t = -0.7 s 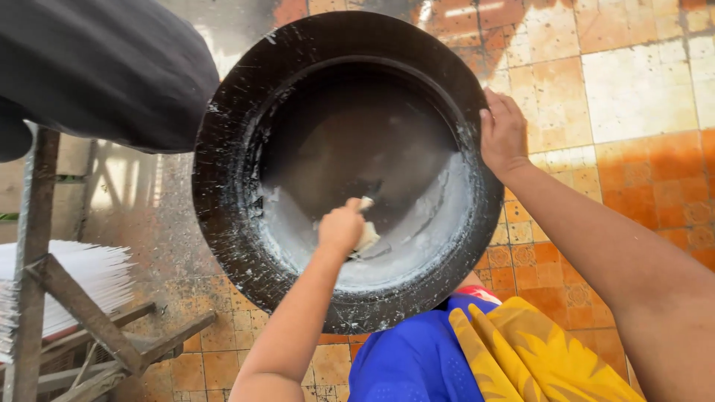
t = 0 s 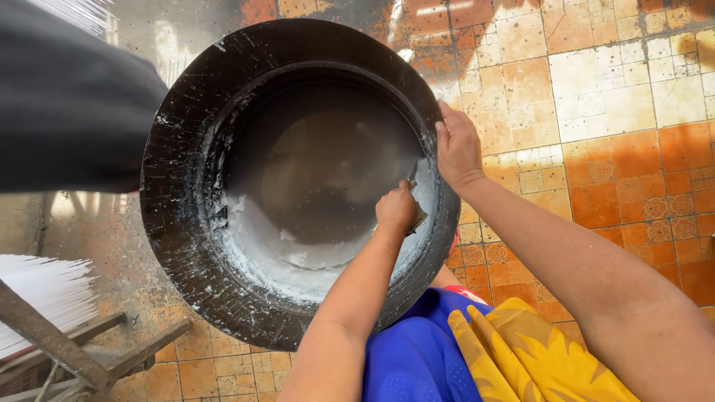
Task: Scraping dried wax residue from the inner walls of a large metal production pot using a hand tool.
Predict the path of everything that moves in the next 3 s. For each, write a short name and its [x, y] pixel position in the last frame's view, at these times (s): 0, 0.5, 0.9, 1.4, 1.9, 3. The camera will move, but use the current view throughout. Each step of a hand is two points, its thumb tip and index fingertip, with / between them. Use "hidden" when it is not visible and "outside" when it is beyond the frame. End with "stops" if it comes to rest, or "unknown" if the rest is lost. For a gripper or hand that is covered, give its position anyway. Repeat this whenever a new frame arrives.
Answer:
scraping knife with rag at its handle: [410, 192] [412, 188] [412, 187] [409, 197] [357, 280] [382, 363]
left hand: [406, 195]/[405, 191] [418, 199]/[418, 196] [421, 196]/[414, 189] [414, 206]/[410, 200] [355, 282]/[353, 281] [399, 380]/[381, 369]
right hand: [442, 120]/[438, 100] [437, 119]/[434, 98] [436, 122]/[435, 99] [436, 121]/[435, 100] [437, 128]/[438, 108] [497, 340]/[463, 278]

